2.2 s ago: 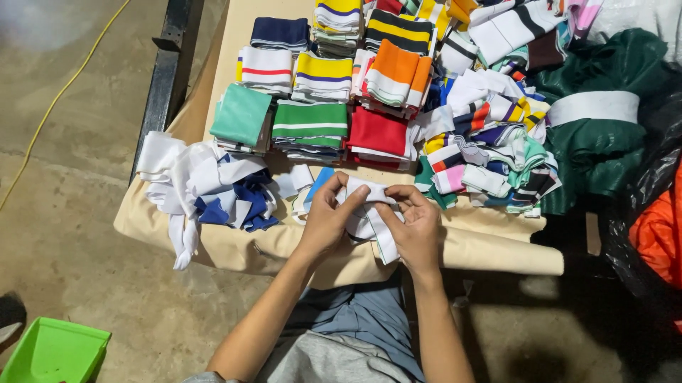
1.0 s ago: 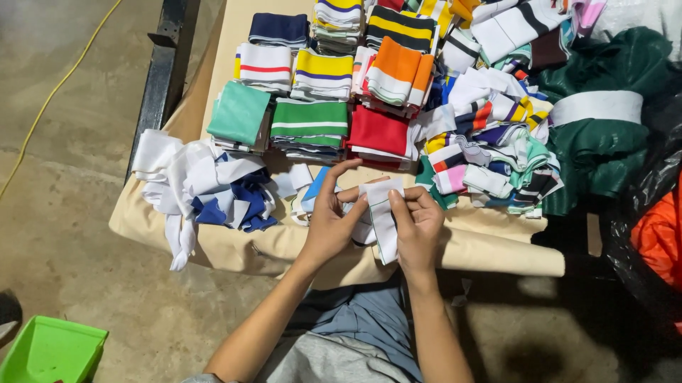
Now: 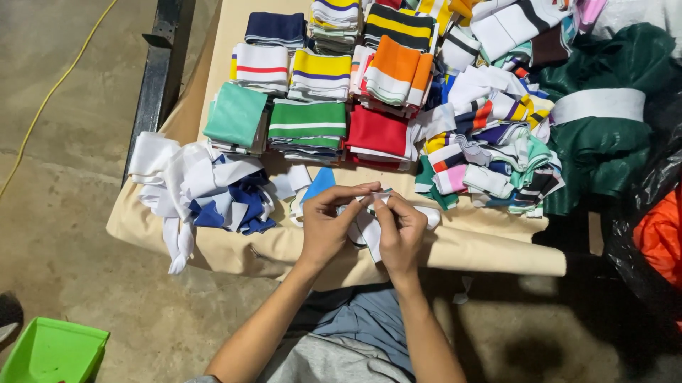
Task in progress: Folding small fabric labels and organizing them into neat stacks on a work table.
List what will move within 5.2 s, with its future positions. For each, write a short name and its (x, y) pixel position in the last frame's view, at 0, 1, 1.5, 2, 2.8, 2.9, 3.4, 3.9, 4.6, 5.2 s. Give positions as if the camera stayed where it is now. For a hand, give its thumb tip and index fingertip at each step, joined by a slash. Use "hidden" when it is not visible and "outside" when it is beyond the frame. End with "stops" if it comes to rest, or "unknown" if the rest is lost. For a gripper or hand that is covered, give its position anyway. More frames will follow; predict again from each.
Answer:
white label with black stripe: (370, 220) (364, 207) (346, 195) (340, 183) (379, 211) (382, 207) (384, 208) (384, 219) (378, 227) (366, 212)
left hand: (372, 197)/(372, 186) (346, 172)/(335, 173) (258, 132)/(249, 133) (227, 151)/(219, 151) (373, 212)/(370, 210) (381, 221)/(378, 216) (384, 223)/(384, 222) (369, 241)/(358, 218) (334, 217)/(390, 206) (327, 182)/(362, 165)
right hand: (378, 200)/(378, 226) (375, 221)/(384, 234) (409, 238)/(416, 251) (435, 212)/(440, 219) (395, 202)/(401, 187) (397, 202)/(400, 188) (402, 200)/(403, 188) (397, 208)/(407, 191) (389, 224)/(404, 198) (400, 224)/(409, 206)

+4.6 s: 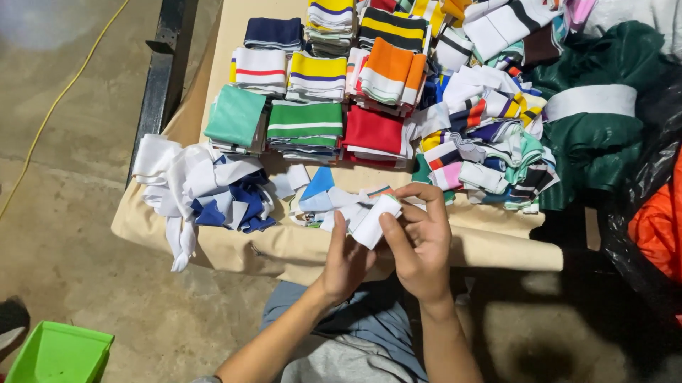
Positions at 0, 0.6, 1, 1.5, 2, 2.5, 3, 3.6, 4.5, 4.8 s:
white label with black stripe: (375, 221) (364, 207) (375, 211) (368, 213) (316, 175) (230, 120) (227, 121) (234, 121) stops
pale pink label with orange stripe: hidden hidden hidden hidden hidden hidden hidden (372, 206) (366, 183) (371, 191)
left hand: (332, 211)/(387, 202) (324, 176)/(358, 160) (380, 220)/(391, 177) (357, 200)/(372, 204) (301, 176)/(279, 157) (227, 128)/(200, 127) (224, 133)/(212, 128) (337, 210)/(327, 193) (320, 190)/(333, 189) (328, 204)/(337, 199)
right hand: (384, 216)/(398, 190) (396, 217)/(405, 200) (382, 205)/(389, 193) (376, 204)/(388, 189) (333, 173)/(340, 156) (219, 103)/(216, 92) (224, 118)/(220, 109) (380, 230)/(393, 211) (405, 196)/(398, 198) (407, 195)/(403, 198)

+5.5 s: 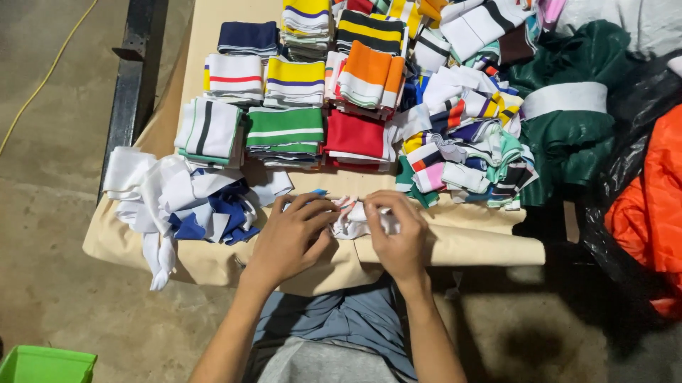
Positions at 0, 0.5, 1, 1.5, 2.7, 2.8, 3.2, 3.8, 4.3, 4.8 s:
pale pink label with orange stripe: (350, 212) (326, 214) stops
black label with white stripe: hidden hidden (460, 177) (452, 185) (370, 185) (372, 189) (372, 193) (359, 191) (374, 172) (321, 186)
blue and yellow label: hidden hidden hidden (517, 178) (383, 208) stops
left hand: (328, 230)/(339, 222) (407, 227)/(428, 192) (447, 172)/(450, 167) (460, 187)/(470, 172) (348, 193)/(350, 167) (353, 195)/(351, 178) (352, 199)/(337, 198) (349, 190)/(335, 182) (342, 185)/(324, 164) (320, 179)/(347, 170)
right hand: (370, 202)/(367, 205) (443, 186)/(456, 172) (473, 185)/(479, 181) (496, 197)/(512, 193) (394, 192)/(404, 180) (403, 192)/(410, 181) (404, 191)/(413, 176) (395, 194)/(392, 184) (403, 170)/(403, 164) (316, 223)/(313, 223)

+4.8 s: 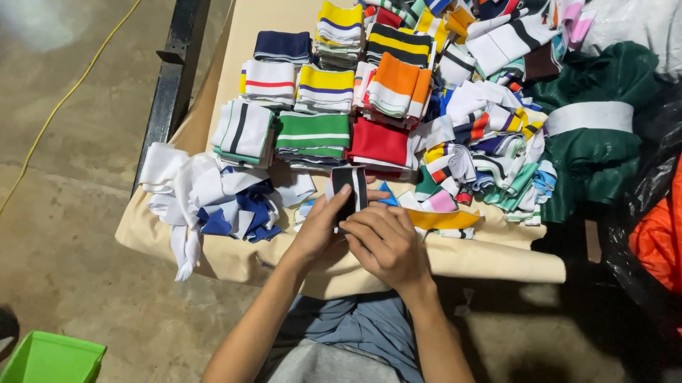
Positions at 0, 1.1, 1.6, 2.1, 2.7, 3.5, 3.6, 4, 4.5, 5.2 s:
black label with white stripe: (350, 191) (364, 210) (378, 208) (335, 169) (252, 116) (266, 74) stops
blue and yellow label: (428, 217) (428, 217) (428, 217) (428, 217) (428, 217) (428, 217) (428, 217) (428, 217) (410, 209) (408, 199)
left hand: (348, 185)/(374, 178) (367, 203)/(370, 237) (384, 225)/(385, 209) (320, 168)/(319, 158) (234, 116)/(233, 108) (243, 82)/(244, 72) (242, 82)/(243, 73) (269, 98)/(267, 80) (382, 225)/(364, 223) (504, 176)/(504, 145)
right hand: (344, 227)/(341, 226) (375, 209)/(368, 208) (396, 205)/(398, 204) (340, 171)/(348, 166) (256, 113)/(251, 101) (268, 87)/(270, 81) (267, 93)/(266, 84) (300, 127)/(297, 113) (395, 221)/(398, 208) (500, 189)/(535, 174)

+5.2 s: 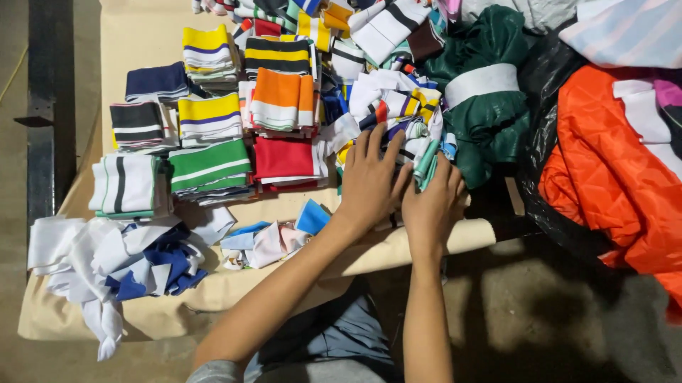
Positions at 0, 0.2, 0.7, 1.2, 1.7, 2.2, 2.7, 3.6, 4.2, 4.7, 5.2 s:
purple label: hidden hidden hidden hidden (389, 139) (381, 161) (286, 218) (272, 215) (260, 216) (255, 219) (253, 221)
mint green label: (426, 165) (415, 169) (409, 181) (390, 193) stops
left hand: (408, 164)/(401, 134) (393, 171)/(396, 143) (392, 153)/(397, 141) (402, 147)/(396, 137) (388, 137)/(389, 132) (362, 149)/(373, 144) (244, 199)/(263, 197) (242, 213)/(253, 203) (245, 215)/(258, 195) (252, 224)/(266, 206) (245, 221)/(267, 216)
right hand: (411, 176)/(438, 155) (409, 172)/(427, 156) (416, 185)/(414, 164) (404, 165)/(410, 144) (404, 167)/(411, 149) (407, 174)/(413, 154) (300, 232)/(304, 236) (282, 211)/(279, 212) (273, 225)/(259, 216) (264, 230)/(256, 215) (261, 228)/(277, 198)

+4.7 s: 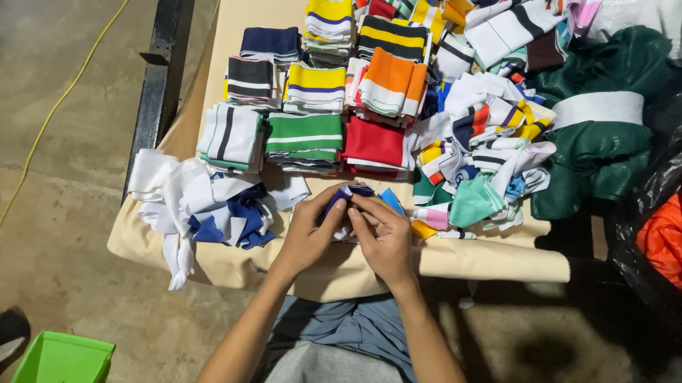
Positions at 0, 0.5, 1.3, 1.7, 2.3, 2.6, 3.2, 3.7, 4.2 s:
purple label: (345, 198) (343, 199) (357, 202) (358, 202) (357, 199) (333, 186) (244, 71) stops
left hand: (343, 202)/(358, 188) (341, 198)/(362, 197) (348, 202)/(353, 184) (349, 202)/(354, 194) (342, 199)/(341, 185) (319, 189)/(309, 166) (224, 71)/(220, 59) (240, 79)/(224, 53) (378, 234)/(380, 216)
right hand: (352, 210)/(348, 194) (349, 208)/(369, 182) (358, 210)/(370, 209) (364, 205)/(373, 204) (367, 205)/(373, 195) (349, 184)/(359, 172) (249, 72)/(250, 52) (270, 111)/(268, 98) (385, 237)/(389, 235)

